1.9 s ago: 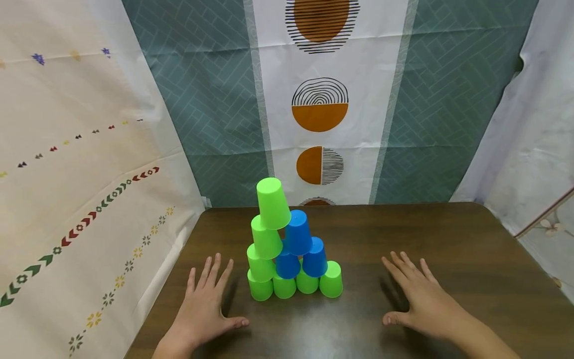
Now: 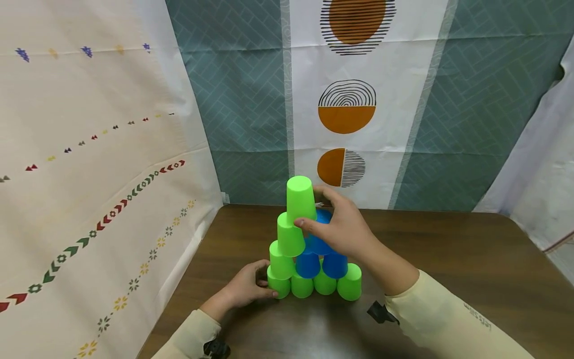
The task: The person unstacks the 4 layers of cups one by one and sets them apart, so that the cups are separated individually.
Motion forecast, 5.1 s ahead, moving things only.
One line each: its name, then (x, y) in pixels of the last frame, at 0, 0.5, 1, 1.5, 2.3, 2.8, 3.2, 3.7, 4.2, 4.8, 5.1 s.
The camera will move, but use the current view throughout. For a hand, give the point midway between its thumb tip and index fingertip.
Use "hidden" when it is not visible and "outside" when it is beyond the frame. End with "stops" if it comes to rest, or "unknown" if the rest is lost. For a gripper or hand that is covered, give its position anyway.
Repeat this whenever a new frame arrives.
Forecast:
green plastic cup: (300, 200) (317, 190) (373, 191) (409, 207) (431, 227) (432, 235) (434, 236) (434, 236) (435, 235) (448, 231) (448, 231)
right hand: (297, 205) (315, 196) (369, 197) (407, 212) (431, 230) (431, 240) (433, 240) (434, 242) (434, 240) (389, 214) (346, 221)

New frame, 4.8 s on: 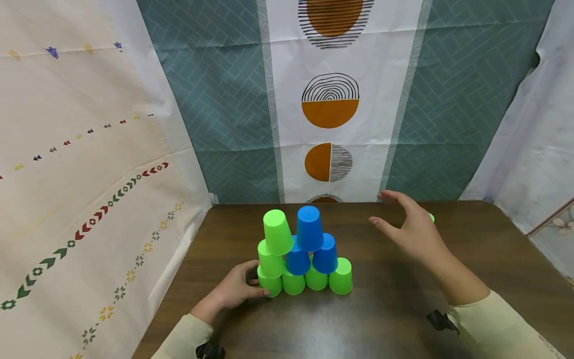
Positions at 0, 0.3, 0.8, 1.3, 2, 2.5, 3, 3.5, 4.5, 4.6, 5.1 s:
blue plastic cup: (309, 228) (309, 228) (309, 227) (309, 226) (362, 204) (428, 200) (459, 206) (460, 221) (451, 232) stops
right hand: (374, 207) (332, 217) (307, 223) (308, 227) (363, 205) (430, 203) (461, 212) (464, 224) (453, 234) stops

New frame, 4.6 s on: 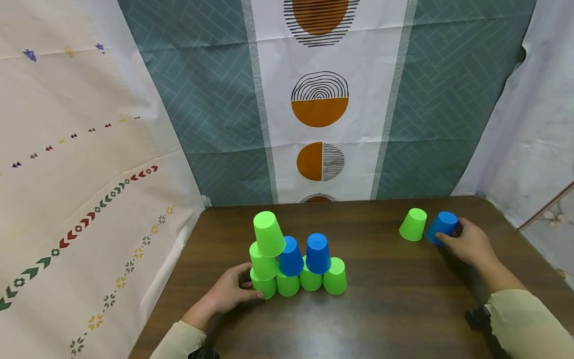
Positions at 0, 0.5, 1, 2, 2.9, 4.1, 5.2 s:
green plastic cup: (269, 233) (269, 233) (269, 233) (269, 233) (269, 233) (273, 227) (346, 213)
right hand: (445, 229) (443, 228) (442, 230) (441, 205) (290, 223) (269, 226) (343, 212)

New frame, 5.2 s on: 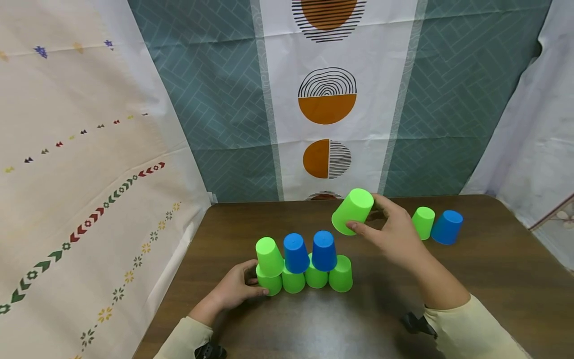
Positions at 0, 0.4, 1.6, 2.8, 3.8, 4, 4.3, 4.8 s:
green plastic cup: (352, 211) (387, 212) (425, 235) (427, 242) stops
right hand: (351, 210) (386, 212) (427, 233) (430, 241) (428, 220) (403, 222) (356, 230) (321, 246)

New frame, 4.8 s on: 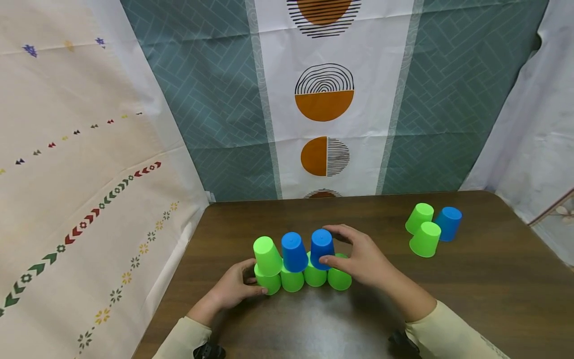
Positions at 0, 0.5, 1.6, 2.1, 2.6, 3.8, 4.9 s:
blue plastic cup: (322, 248) (322, 249) (393, 228) (448, 229) (471, 244) (460, 251) (460, 251)
right hand: (319, 245) (316, 245) (395, 223) (452, 226) (477, 240) (463, 247) (463, 247)

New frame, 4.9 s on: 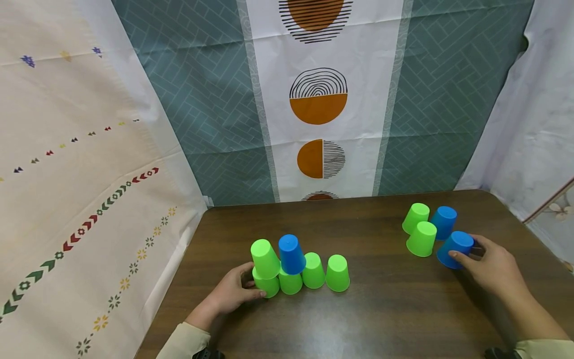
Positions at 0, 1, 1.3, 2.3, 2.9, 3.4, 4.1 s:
blue plastic cup: (291, 254) (291, 254) (291, 254) (292, 253) (301, 244) (352, 233) (422, 244)
right hand: (458, 246) (387, 231) (334, 248) (286, 251) (297, 242) (350, 231) (424, 243)

